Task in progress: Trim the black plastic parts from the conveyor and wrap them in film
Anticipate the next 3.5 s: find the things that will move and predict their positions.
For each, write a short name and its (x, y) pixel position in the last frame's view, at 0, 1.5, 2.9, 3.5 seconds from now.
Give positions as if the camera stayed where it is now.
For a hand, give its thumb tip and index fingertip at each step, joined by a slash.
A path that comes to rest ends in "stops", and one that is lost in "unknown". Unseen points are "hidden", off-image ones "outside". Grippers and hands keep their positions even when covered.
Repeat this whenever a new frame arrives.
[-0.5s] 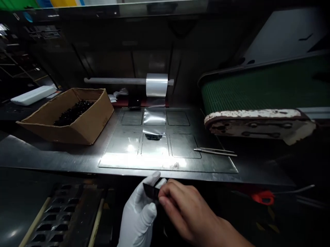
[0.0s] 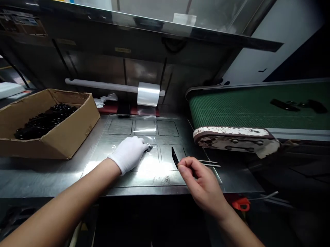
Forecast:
white utility knife: (208, 163) (208, 163) (147, 162) (191, 162)
black plastic part: (149, 148) (150, 179) (142, 175) (142, 175)
black plastic part: (175, 157) (186, 183) (141, 160) (141, 160)
left hand: (146, 150)/(151, 150) (148, 183)/(151, 180) (131, 166)/(135, 156) (136, 169)/(140, 162)
right hand: (180, 167)/(180, 172) (197, 196)/(197, 201) (152, 164)/(150, 163) (197, 165)/(192, 160)

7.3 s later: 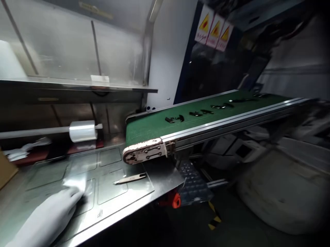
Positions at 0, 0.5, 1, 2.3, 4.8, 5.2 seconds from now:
white utility knife: (130, 179) (130, 179) (130, 179) (130, 179) (123, 182) outside
black plastic part: (170, 120) (171, 119) (124, 197) outside outside outside

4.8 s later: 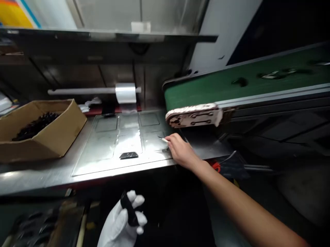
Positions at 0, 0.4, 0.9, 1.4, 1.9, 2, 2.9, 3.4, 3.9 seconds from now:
white utility knife: (166, 141) (149, 208) (145, 215) (145, 220) (152, 198) (149, 201) (177, 181) (152, 200) (145, 210)
black plastic part: (129, 209) (135, 212) (138, 216) (138, 216) (136, 214) (137, 217) (144, 221) (129, 207) (125, 205)
left hand: (129, 203)/(133, 191) (132, 211)/(140, 196) (136, 214)/(148, 200) (134, 212)/(146, 198) (134, 211)/(144, 198) (136, 213)/(146, 199) (145, 214)/(154, 218) (127, 205)/(132, 195) (122, 206)/(126, 195)
right hand: (169, 143)/(164, 140) (153, 211)/(145, 211) (149, 215)/(146, 216) (150, 219)/(143, 216) (157, 200)/(145, 191) (154, 201)/(142, 193) (160, 199)/(155, 201) (155, 199)/(151, 199) (151, 207)/(149, 208)

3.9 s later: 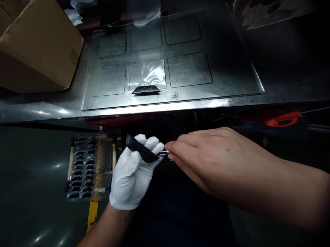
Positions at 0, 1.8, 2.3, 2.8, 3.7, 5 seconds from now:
red air blow gun: (283, 120) hidden hidden (267, 160) (293, 115) (293, 115)
white utility knife: (165, 153) (246, 62) stops
black plastic part: (142, 149) hidden hidden (155, 135) (164, 145) (204, 169)

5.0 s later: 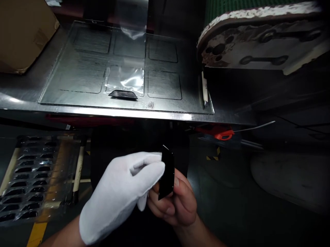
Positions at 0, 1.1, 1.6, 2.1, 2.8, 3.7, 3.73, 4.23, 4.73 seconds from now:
white utility knife: (205, 89) (205, 89) (205, 89) (204, 82) (170, 70) (124, 84) (125, 85) (179, 83) (190, 90)
black plastic part: (123, 95) (123, 95) (123, 95) (123, 95) (123, 95) (123, 95) (123, 95) (123, 95) (97, 101)
black plastic part: (166, 173) (137, 84) (130, 85) (125, 85) stops
left hand: (167, 162)/(170, 176) (122, 129)/(138, 136) unknown
right hand: (171, 175)/(166, 189) (135, 86)/(140, 93) (138, 74)/(143, 80) (209, 89)/(205, 87) (156, 66)/(147, 49) (127, 78)/(120, 78) (129, 78)/(121, 79) (189, 85)/(182, 78) (192, 102)/(183, 95)

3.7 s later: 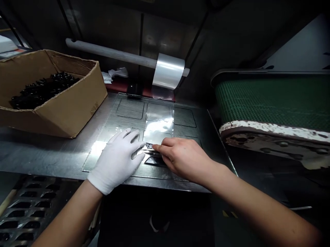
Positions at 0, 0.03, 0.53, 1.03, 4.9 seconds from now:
white utility knife: (156, 152) (157, 153) (202, 151) (218, 161) (218, 161)
black plastic part: (154, 162) (154, 162) (154, 162) (142, 184) hidden
left hand: (145, 153)/(146, 148) (145, 153)/(146, 147) (150, 160)/(155, 154) (160, 192)/(164, 190) unknown
right hand: (164, 153)/(155, 149) (165, 154)/(155, 149) (215, 160)/(205, 149) (232, 197)/(220, 183) outside

